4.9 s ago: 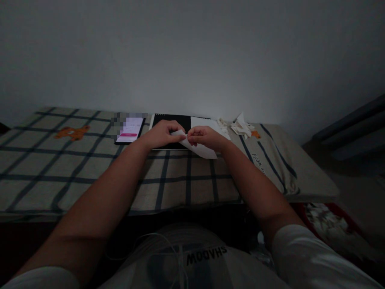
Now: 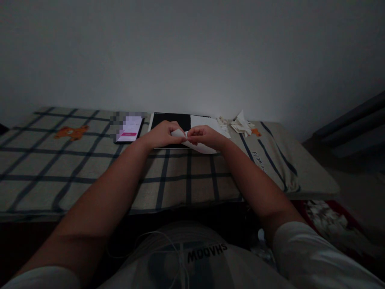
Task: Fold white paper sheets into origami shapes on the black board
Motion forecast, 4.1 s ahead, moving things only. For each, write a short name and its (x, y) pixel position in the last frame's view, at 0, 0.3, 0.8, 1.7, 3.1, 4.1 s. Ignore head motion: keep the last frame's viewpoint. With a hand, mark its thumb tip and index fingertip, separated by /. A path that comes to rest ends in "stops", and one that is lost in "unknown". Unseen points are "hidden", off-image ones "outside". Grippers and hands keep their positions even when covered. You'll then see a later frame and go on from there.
white square paper sheet: (191, 143) (190, 142) (191, 143) (191, 144) (186, 128) (168, 125)
white rectangular paper sheet: (206, 122) (206, 122) (206, 122) (206, 122) (206, 122) (218, 124)
left hand: (186, 141)/(185, 140) (185, 138)/(183, 138) (186, 141)/(184, 139) (187, 141)/(185, 140) (176, 120)/(174, 121) (189, 139)/(184, 142)

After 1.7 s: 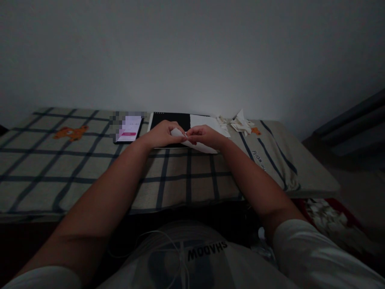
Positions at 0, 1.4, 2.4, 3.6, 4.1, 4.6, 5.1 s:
white square paper sheet: (191, 143) (186, 128) (168, 124) (160, 121) stops
white rectangular paper sheet: (206, 121) (206, 121) (217, 123) (183, 114) (187, 116) (187, 115) (187, 97)
left hand: (186, 140)/(185, 139) (175, 119)/(173, 120) (189, 138)/(184, 142) (177, 123)/(177, 115) (169, 124)/(173, 116) (168, 121)/(169, 118) (169, 116)/(169, 114)

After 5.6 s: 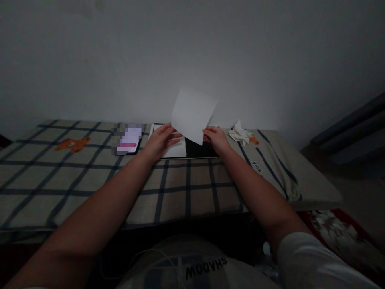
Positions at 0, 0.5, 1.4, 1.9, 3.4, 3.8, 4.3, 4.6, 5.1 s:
white rectangular paper sheet: (192, 114) (180, 119) (183, 122) (182, 122) (182, 124) (183, 124) (184, 126) (185, 125) (185, 129)
left hand: (175, 128)/(177, 125) (181, 131)/(182, 130) (184, 133)/(184, 134) (184, 134)/(182, 134) (186, 136)/(183, 137) (186, 137)/(184, 138) (187, 137)/(185, 137) (180, 130)/(181, 134) (179, 132)/(179, 133)
right hand: (201, 130)/(203, 130) (193, 134)/(196, 133) (189, 133)/(191, 137) (191, 132)/(192, 135) (192, 130)/(193, 134) (194, 130)/(194, 134) stops

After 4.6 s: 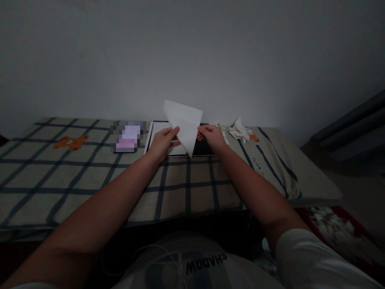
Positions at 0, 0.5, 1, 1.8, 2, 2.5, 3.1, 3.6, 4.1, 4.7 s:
white rectangular paper sheet: (185, 123) (185, 126) (185, 126) (184, 128) (184, 128) (186, 124) (186, 123) (184, 119) (184, 117) (180, 113)
left hand: (180, 128)/(181, 132) (178, 129)/(179, 131) (175, 126)/(174, 131) (170, 124)/(167, 127) (168, 123)/(165, 126) (178, 128)/(178, 130) (183, 132)/(183, 136) (183, 134)/(180, 138) (185, 132)/(184, 136) (185, 135)/(182, 140)

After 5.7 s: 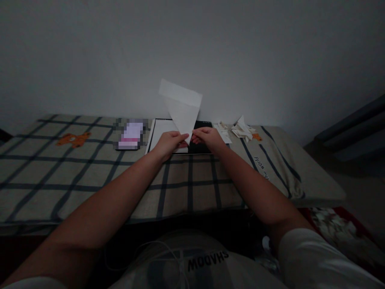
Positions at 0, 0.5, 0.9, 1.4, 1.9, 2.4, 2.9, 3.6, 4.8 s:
white rectangular paper sheet: (183, 107) (185, 107) (187, 106) (186, 106) (186, 110) (187, 110) (186, 111) (187, 116) (185, 122)
left hand: (189, 135)/(183, 140) (193, 137)/(191, 142) (194, 141)/(193, 142) (193, 142)/(192, 144) (194, 142)/(191, 144) (192, 139)/(186, 143) (188, 133)/(182, 139) (184, 131)/(181, 133) (179, 127)/(176, 128)

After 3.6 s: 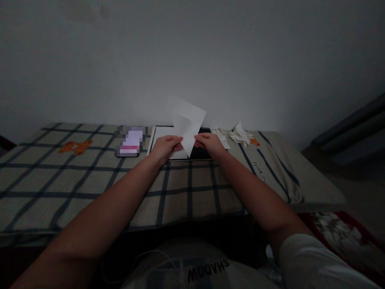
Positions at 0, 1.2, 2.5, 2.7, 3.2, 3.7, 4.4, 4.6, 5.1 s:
white rectangular paper sheet: (186, 123) (185, 129) (184, 133) (183, 134) (183, 134) (186, 133) (187, 128) (187, 128) (183, 123)
left hand: (184, 138)/(181, 140) (178, 134)/(176, 135) (172, 131)/(170, 133) (169, 129)/(169, 131) (164, 127)/(163, 129) (167, 128)/(166, 128) (179, 136)/(175, 137) (182, 137)/(178, 138) (179, 135)/(175, 136)

